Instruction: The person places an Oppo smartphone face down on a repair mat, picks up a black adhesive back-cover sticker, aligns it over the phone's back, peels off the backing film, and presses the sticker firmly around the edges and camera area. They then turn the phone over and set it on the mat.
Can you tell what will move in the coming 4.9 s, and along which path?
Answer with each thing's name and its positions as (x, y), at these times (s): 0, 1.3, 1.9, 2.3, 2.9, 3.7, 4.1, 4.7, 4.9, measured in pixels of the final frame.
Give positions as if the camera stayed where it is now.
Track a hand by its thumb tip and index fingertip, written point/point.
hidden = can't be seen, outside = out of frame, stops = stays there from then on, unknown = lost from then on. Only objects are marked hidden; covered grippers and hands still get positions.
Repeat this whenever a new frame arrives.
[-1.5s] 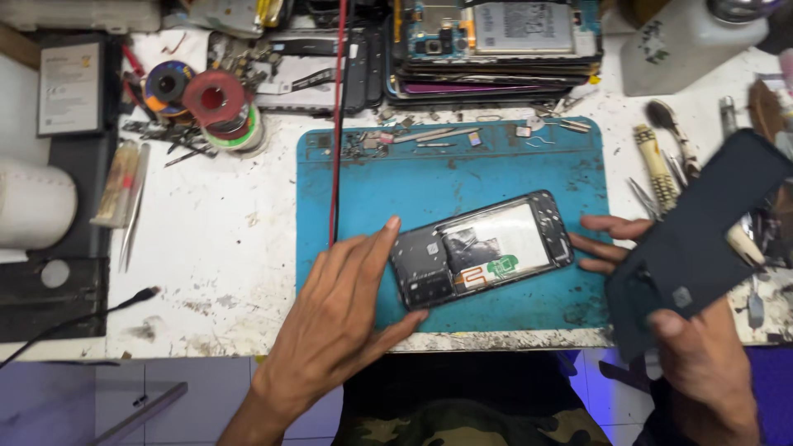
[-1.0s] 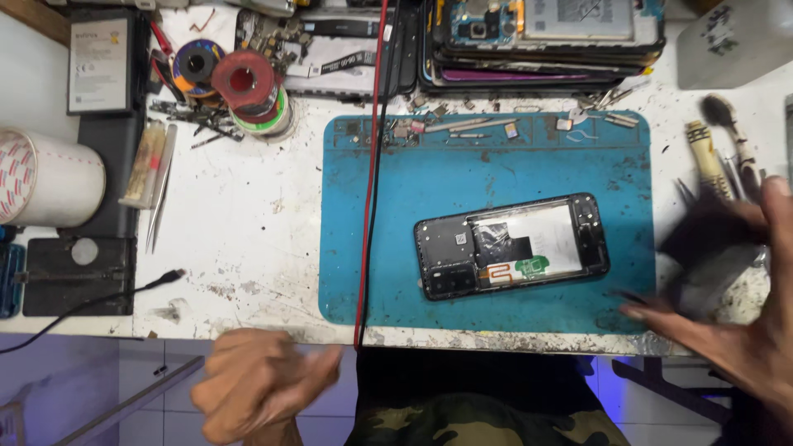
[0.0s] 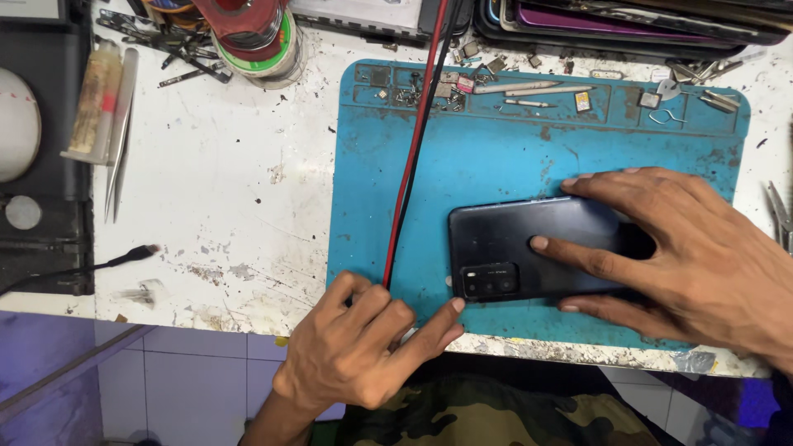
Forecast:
black Oppo smartphone: (551, 249) (566, 254) (578, 263) (561, 257) (532, 250) (540, 249) (536, 247) (534, 251) (525, 256)
dark Oppo back cover: (551, 247) (566, 251) (576, 259) (562, 254) (539, 250) (547, 248) (544, 247) (550, 249) (538, 253)
left hand: (454, 332)/(455, 304) (455, 380)/(469, 313) (462, 351)/(461, 280) (481, 328)/(453, 283) (488, 314)/(480, 243) (527, 305)/(542, 260) (551, 313)/(537, 265) (522, 301)/(605, 259) (544, 320)/(590, 271)
right hand: (575, 313)/(541, 245) (543, 317)/(516, 259) (495, 327)/(501, 229) (515, 330)/(510, 231) (547, 312)/(556, 207) (615, 300)/(619, 206) (625, 303)/(629, 208) (636, 328)/(661, 281) (633, 332)/(653, 300)

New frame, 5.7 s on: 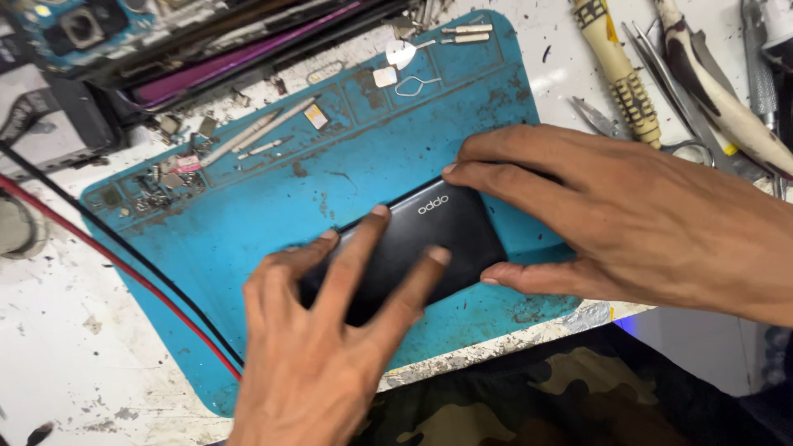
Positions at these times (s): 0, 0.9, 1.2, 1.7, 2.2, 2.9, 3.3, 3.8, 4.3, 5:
black Oppo smartphone: (384, 260) (375, 262) (377, 266) (380, 261) (380, 252) (390, 252) (400, 256) (403, 255) (398, 262) (426, 250)
dark Oppo back cover: (384, 258) (375, 259) (377, 264) (380, 258) (380, 250) (390, 250) (400, 253) (402, 252) (398, 259) (426, 247)
left hand: (402, 319)/(433, 261) (442, 296)/(449, 266) (431, 295)/(477, 256) (425, 295)/(473, 248) (414, 295)/(472, 236) (435, 305)/(447, 243) (355, 348)/(339, 288) (367, 360)/(353, 292) (365, 356)/(343, 289) (378, 352)/(349, 289)
right hand: (507, 288)/(459, 172) (515, 280)/(515, 243) (535, 300)/(511, 247) (524, 260)/(487, 187) (530, 258)/(494, 181) (500, 284)/(458, 184) (505, 271)/(467, 167) (437, 319)/(400, 207) (387, 326)/(361, 245) (475, 328)/(420, 289)

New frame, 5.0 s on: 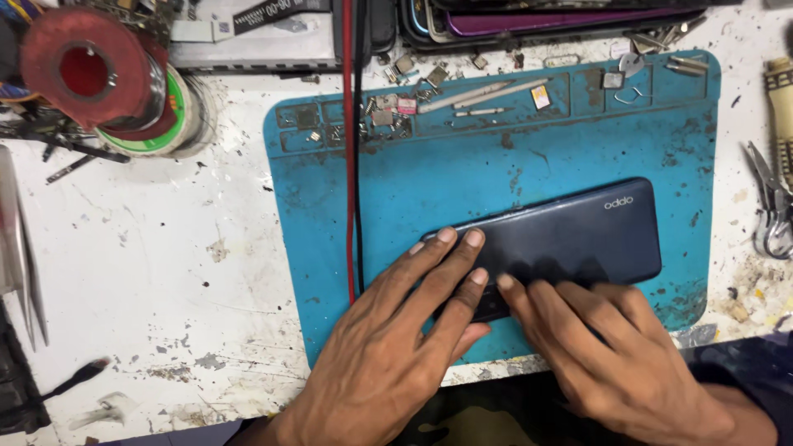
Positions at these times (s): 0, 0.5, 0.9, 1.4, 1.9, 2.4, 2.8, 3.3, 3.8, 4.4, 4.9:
black Oppo smartphone: (543, 251) (542, 249) (539, 248) (539, 248) (552, 251) (548, 246) (538, 245) (515, 242) (514, 226) (540, 263) (607, 378)
dark Oppo back cover: (543, 249) (542, 247) (539, 246) (539, 245) (552, 248) (548, 243) (538, 242) (515, 240) (515, 223) (541, 258) hidden
left hand: (486, 340)/(476, 272) (488, 339)/(461, 238) (484, 330)/(439, 228) (482, 337)/(440, 237) (454, 350)/(447, 326) (410, 350)/(416, 300) (446, 324)/(424, 237) (425, 325)/(394, 236) (455, 287)/(433, 191) (457, 296)/(467, 261) (496, 410)/(530, 406)
right hand: (555, 337)/(518, 289) (547, 306)/(505, 265) (510, 316)/(477, 294) (523, 308)/(473, 275) (506, 303)/(461, 250) (488, 315)/(459, 226) (466, 320)/(444, 205) (543, 293)/(535, 179) (560, 252)/(557, 149) (617, 264)/(604, 229) (689, 353)/(731, 334)

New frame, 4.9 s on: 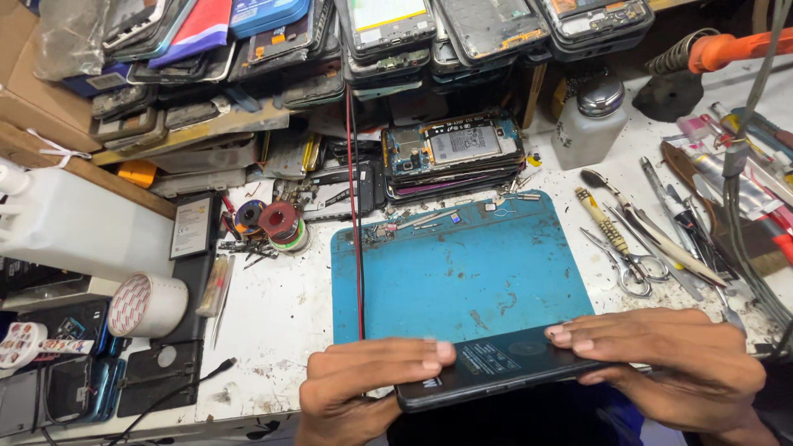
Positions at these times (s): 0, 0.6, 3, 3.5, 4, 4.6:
black Oppo smartphone: (502, 367) (402, 329) (361, 373) (338, 363) (333, 352) (329, 342)
wooden-handled paintbrush: (716, 211) (716, 211) (718, 219) (779, 223) (733, 276) (635, 388)
left hand: (432, 384)/(433, 356) (422, 328)/(413, 273) (323, 341)/(317, 319) (364, 363)/(360, 329) (360, 355)/(361, 322) (356, 351)/(362, 321)
right hand: (584, 370)/(586, 341) (481, 401)/(478, 350) (736, 272)/(764, 239) (751, 263)/(768, 218) outside (585, 373)/(586, 370)

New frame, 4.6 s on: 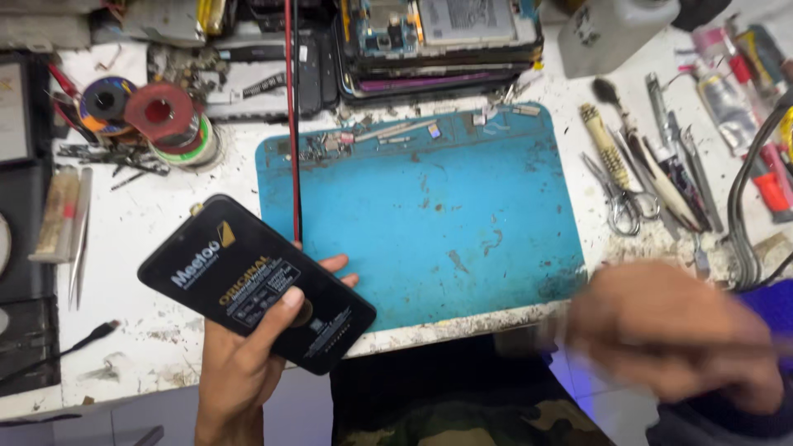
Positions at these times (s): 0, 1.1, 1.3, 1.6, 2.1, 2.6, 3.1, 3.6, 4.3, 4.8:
black Oppo smartphone: (256, 284) (142, 292) (102, 302) (102, 328) (352, 288) (396, 299) (398, 295) (398, 289) (428, 262) (469, 271)
wooden-handled paintbrush: (657, 344) (357, 330) (346, 255) (443, 316) (674, 154) (708, 171) stops
left hand: (296, 294)/(300, 255) (169, 306)/(199, 241) (133, 321)/(161, 252) (144, 347)/(169, 276) (363, 300)/(372, 264) (441, 319)/(424, 279) (462, 319)/(439, 281) (462, 323)/(453, 292) (491, 320)/(489, 287) (512, 331)/(512, 294)
right hand: (583, 320)/(574, 312) (382, 297)/(347, 287) (344, 288)/(313, 276) (456, 317)/(438, 311) (641, 183)/(638, 173) (558, 338)/(566, 275) (488, 335)/(495, 306) (494, 337)/(497, 322) (510, 327)/(517, 272) (522, 314)/(527, 263)

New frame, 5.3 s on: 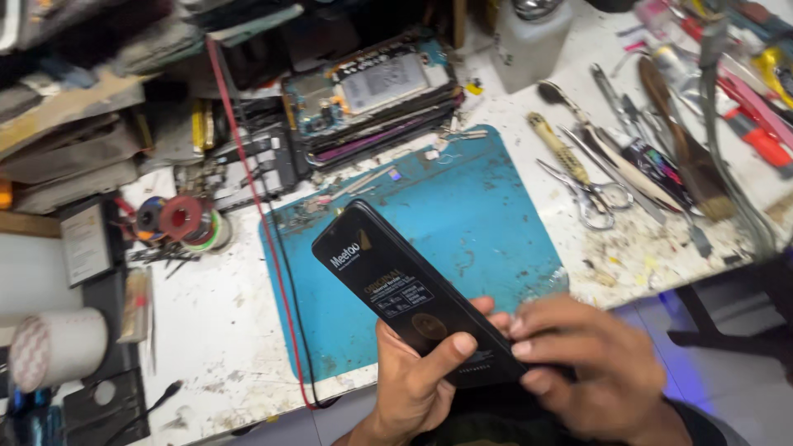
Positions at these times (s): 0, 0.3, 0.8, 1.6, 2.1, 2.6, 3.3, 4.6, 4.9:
black Oppo smartphone: (415, 297) (402, 286) (404, 288) (378, 322) (376, 331) (392, 321) (446, 323) (409, 349) (444, 366)
left hand: (471, 338)/(472, 302) (460, 326)/(455, 293) (451, 324)/(446, 292) (440, 354)/(421, 306) (443, 365)/(428, 330) (451, 358)/(450, 328) (481, 370)/(486, 323) (413, 329)/(400, 300) (447, 344)/(447, 326)
right hand: (527, 355)/(529, 327) (486, 406)/(488, 320) (488, 431)/(474, 314) (500, 366)/(493, 356) (489, 380)/(493, 368) (480, 368)/(477, 312) (492, 359)/(479, 279) (503, 373)/(483, 343) (485, 358)/(483, 310)

